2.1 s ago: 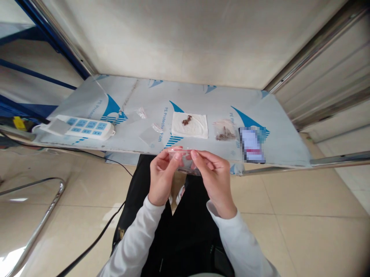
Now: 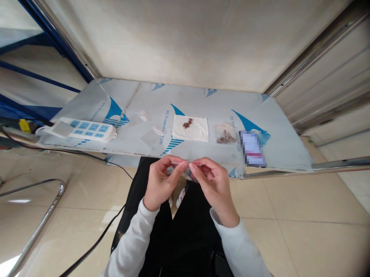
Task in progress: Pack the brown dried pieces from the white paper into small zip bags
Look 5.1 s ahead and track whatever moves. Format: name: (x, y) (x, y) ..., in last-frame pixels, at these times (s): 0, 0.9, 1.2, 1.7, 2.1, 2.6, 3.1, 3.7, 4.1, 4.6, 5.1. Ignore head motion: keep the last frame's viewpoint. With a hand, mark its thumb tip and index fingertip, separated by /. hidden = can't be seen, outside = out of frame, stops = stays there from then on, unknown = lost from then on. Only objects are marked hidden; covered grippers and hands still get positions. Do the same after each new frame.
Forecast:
small clear zip bag with brown pieces: (186, 171) (227, 132) (224, 132) stops
small clear zip bag: (153, 137) (153, 137) (150, 136) (150, 144) (162, 153) (175, 164) (170, 159) (165, 158) (165, 140) (165, 147) (155, 148)
pinch of brown dried pieces: (190, 121) (190, 121) (190, 121) (190, 121) (190, 121) (190, 121) (190, 121) (190, 122) (180, 132) (171, 146) hidden
left hand: (187, 165)/(186, 164) (156, 135)/(154, 132) (154, 137)/(153, 135) (154, 139)/(152, 140) (167, 149)/(165, 151) (178, 164)/(180, 166) (180, 161)/(181, 156) (177, 162)/(174, 159) (185, 149)/(176, 142) (189, 151)/(182, 145) (178, 152)/(170, 147)
right hand: (191, 167)/(191, 167) (234, 122)/(235, 121) (228, 126)/(230, 120) (161, 142)/(162, 143) (170, 151)/(172, 157) (189, 163)/(179, 162) (179, 160)/(178, 162) (192, 122)/(188, 122) (182, 133)/(180, 129) (177, 154)/(173, 151) (189, 125)/(186, 123)

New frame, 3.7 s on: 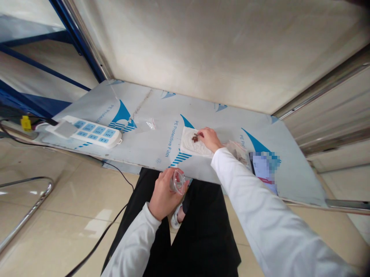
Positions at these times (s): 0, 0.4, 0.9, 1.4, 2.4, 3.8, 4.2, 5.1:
small clear zip bag: (178, 182) (183, 164) (185, 173) (173, 173) (174, 171) (173, 176) (185, 185) (203, 201)
pinch of brown dried pieces: (198, 135) (196, 153) (185, 168) hidden hidden hidden hidden hidden
pinch of brown dried pieces: (195, 138) (195, 138) (195, 138) (195, 138) (180, 164) hidden hidden hidden
left hand: (184, 182)/(181, 177) (196, 169)/(187, 159) (202, 173)/(194, 166) (187, 171)/(180, 165) (189, 172)/(182, 164) (189, 174)/(182, 164) (180, 172)/(180, 172) (198, 191)/(196, 190)
right hand: (200, 136)/(196, 136) (198, 154)/(194, 148) (190, 178)/(186, 173) (197, 139)/(194, 136) (185, 166)/(180, 163) (178, 178)/(173, 180) (195, 178)/(191, 176) (205, 196)/(206, 200)

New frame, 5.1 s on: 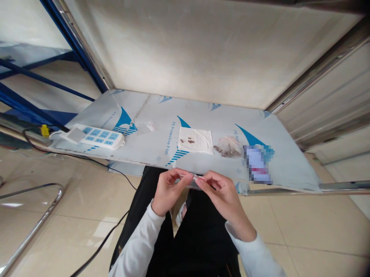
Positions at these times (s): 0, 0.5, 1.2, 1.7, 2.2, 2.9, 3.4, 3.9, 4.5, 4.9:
small clear zip bag: (194, 181) (194, 180) (191, 184) (190, 183) (208, 173) (224, 147) (230, 146) stops
small clear zip bag: (146, 126) (146, 126) (146, 126) (146, 126) (146, 126) (155, 130) (186, 162) (186, 168) (179, 176) (175, 171)
left hand: (193, 177)/(191, 178) (188, 172)/(187, 176) (191, 176)/(192, 177) (195, 178)/(195, 179) (197, 163)/(207, 172) (157, 131)/(157, 131) (185, 163)/(186, 159) (191, 178)/(186, 169) (186, 175)/(181, 170) (183, 169)/(178, 165)
right hand: (198, 181)/(201, 186) (203, 174)/(202, 177) (193, 180)/(192, 179) (200, 177)/(195, 182) (211, 163)/(210, 162) (226, 139)/(227, 137) (189, 159)/(182, 159) (194, 166)/(188, 164) (191, 142)/(189, 141) (192, 144)/(191, 141)

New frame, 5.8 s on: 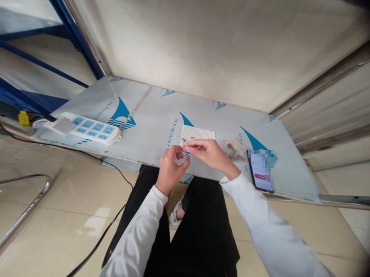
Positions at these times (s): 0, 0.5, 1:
small clear zip bag: (182, 158) (170, 158) (169, 159)
left hand: (186, 158)/(183, 152) (178, 157)/(174, 153) (178, 158)/(175, 153)
right hand: (187, 146)/(181, 147) (191, 137)/(188, 135) (184, 139)/(180, 138)

